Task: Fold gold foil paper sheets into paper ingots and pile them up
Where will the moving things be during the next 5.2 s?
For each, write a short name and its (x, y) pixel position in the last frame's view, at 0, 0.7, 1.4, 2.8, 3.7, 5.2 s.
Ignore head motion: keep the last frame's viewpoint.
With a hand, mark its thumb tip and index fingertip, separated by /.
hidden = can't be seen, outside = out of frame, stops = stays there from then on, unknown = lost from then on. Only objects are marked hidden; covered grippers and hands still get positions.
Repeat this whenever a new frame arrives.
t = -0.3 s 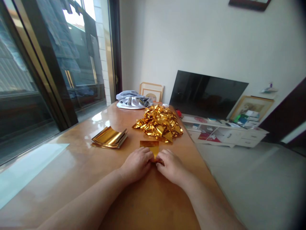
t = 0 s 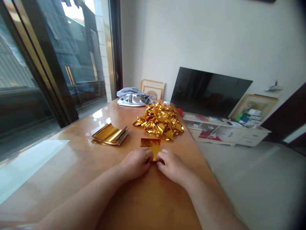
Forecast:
left hand: (148, 163)/(151, 164) (146, 160)/(147, 161) (144, 156)/(146, 157) (142, 156)/(144, 157) (148, 159)/(155, 160) (150, 161)/(154, 163)
right hand: (160, 163)/(159, 164) (158, 158)/(158, 161) (158, 157)/(158, 158) (158, 156)/(160, 158) (160, 157)/(160, 158) (164, 172)/(162, 163)

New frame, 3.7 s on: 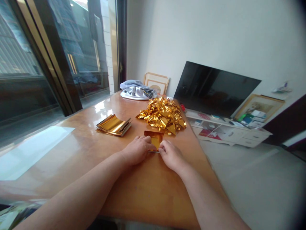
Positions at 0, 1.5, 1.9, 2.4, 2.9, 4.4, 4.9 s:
left hand: (150, 150)/(156, 152) (153, 152)/(155, 154) (152, 152)/(156, 154) (150, 151)/(158, 153) (148, 148)/(150, 150) (144, 151)/(148, 150) (147, 149)/(148, 149)
right hand: (161, 149)/(162, 150) (165, 163)/(164, 155) (162, 148)/(159, 148) (155, 149)/(158, 152) (150, 148)/(153, 146) (141, 152)/(143, 148) (144, 154)/(146, 149)

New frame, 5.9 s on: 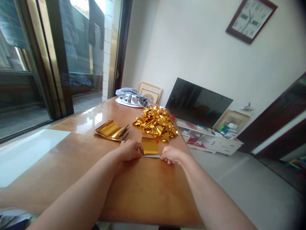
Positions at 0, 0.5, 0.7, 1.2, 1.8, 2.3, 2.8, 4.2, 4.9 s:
gold foil sheet with white backing: (151, 148) (149, 147) (150, 149) (152, 141) (153, 139) (151, 139) (153, 140) (149, 165) (149, 150)
left hand: (140, 155)/(143, 155) (139, 155)/(143, 155) (140, 153)/(143, 152) (152, 143)/(148, 146) (149, 142)/(147, 142) (147, 139)/(144, 141) (150, 144)/(148, 143) (135, 158)/(140, 159) (141, 156)/(135, 158)
right hand: (160, 160)/(164, 159) (156, 155)/(157, 155) (156, 157)/(157, 157) (155, 148)/(156, 149) (158, 148)/(157, 153) (167, 145)/(167, 146) (155, 150)/(152, 145) (161, 166)/(156, 166) (155, 157)/(159, 161)

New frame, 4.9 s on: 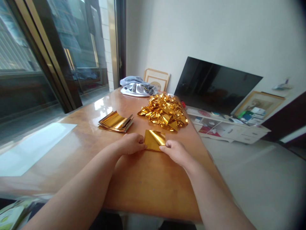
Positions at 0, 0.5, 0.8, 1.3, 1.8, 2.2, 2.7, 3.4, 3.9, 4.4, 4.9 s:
left hand: (146, 147)/(140, 148) (146, 147)/(140, 147) (146, 147)/(140, 148) (146, 147)/(141, 147) (148, 146)/(154, 148) (152, 150)/(159, 155) (153, 150)/(159, 154) (151, 150)/(159, 153) (147, 148)/(154, 150) (148, 149)/(153, 150) (144, 149)/(150, 147)
right hand: (161, 147)/(165, 151) (160, 147)/(165, 151) (161, 147)/(165, 151) (160, 147)/(165, 151) (161, 148)/(167, 147) (161, 148)/(167, 147) (160, 150)/(167, 148) (162, 148)/(162, 147) (159, 150)/(160, 148) unknown

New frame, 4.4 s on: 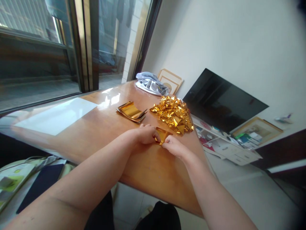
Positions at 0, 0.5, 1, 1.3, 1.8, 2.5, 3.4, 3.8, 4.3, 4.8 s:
gold foil sheet with white backing: (161, 136) (161, 136) (160, 135) (160, 134) (161, 136) (162, 137) (162, 136) (162, 136) (168, 136) (162, 144)
left hand: (156, 142)/(160, 144) (153, 142)/(157, 141) (151, 140)/(157, 140) (154, 141)/(157, 140) (152, 140)/(156, 139) (152, 139)/(154, 140) (156, 142)/(157, 136) (156, 145)/(158, 139) (168, 135)/(166, 132) (160, 134)/(161, 133)

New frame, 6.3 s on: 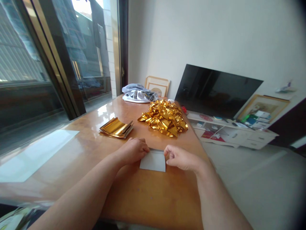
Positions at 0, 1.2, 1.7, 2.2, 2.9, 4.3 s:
gold foil sheet with white backing: (153, 160) (154, 153) (156, 153) (156, 153) stops
left hand: (145, 153)/(149, 157) (152, 152)/(148, 152) (150, 153)/(148, 151) (149, 153)/(149, 151) (150, 154)/(147, 151) (145, 150)/(147, 155)
right hand: (169, 163)/(165, 158) (165, 153)/(168, 158) (165, 154)/(167, 160) (164, 151)/(166, 155) (159, 164)/(160, 161) (158, 165)/(160, 160)

